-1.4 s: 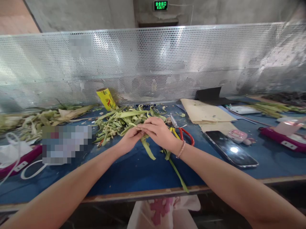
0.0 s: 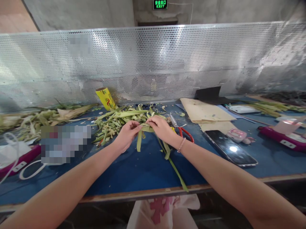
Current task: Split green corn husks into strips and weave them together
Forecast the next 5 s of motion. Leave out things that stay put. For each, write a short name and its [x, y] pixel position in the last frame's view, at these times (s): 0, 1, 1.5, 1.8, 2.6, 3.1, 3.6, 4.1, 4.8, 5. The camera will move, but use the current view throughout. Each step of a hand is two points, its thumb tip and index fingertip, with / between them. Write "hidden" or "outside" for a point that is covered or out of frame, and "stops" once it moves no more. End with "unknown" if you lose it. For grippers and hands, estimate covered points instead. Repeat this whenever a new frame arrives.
folded green corn husk strip: [143, 129] [144, 132] [145, 132] [144, 132] [146, 130] [146, 128] [144, 129] [144, 122] [145, 129] [144, 129]
left hand: [143, 126]/[139, 125] [141, 129]/[142, 127] [145, 130]/[143, 127] [145, 130]/[142, 129] [141, 128]/[139, 125] [139, 124]/[138, 124] [140, 124]/[140, 125] [132, 118]/[132, 120] [141, 125]/[141, 129] [140, 127]/[143, 126]
right hand: [149, 122]/[146, 125] [147, 127]/[146, 128] [148, 128]/[148, 132] [146, 129]/[145, 132] [152, 120]/[147, 119] [154, 122]/[147, 117] [152, 122]/[146, 119] [152, 121]/[147, 117] [148, 125]/[143, 124] [145, 127]/[143, 122]

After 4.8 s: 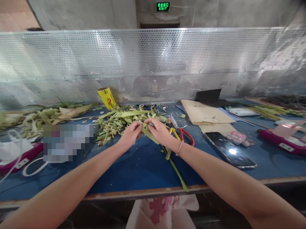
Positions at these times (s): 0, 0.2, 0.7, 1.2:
right hand: [149, 126]/[145, 124] [147, 127]/[145, 122] [148, 128]/[145, 117] [150, 125]/[144, 121]

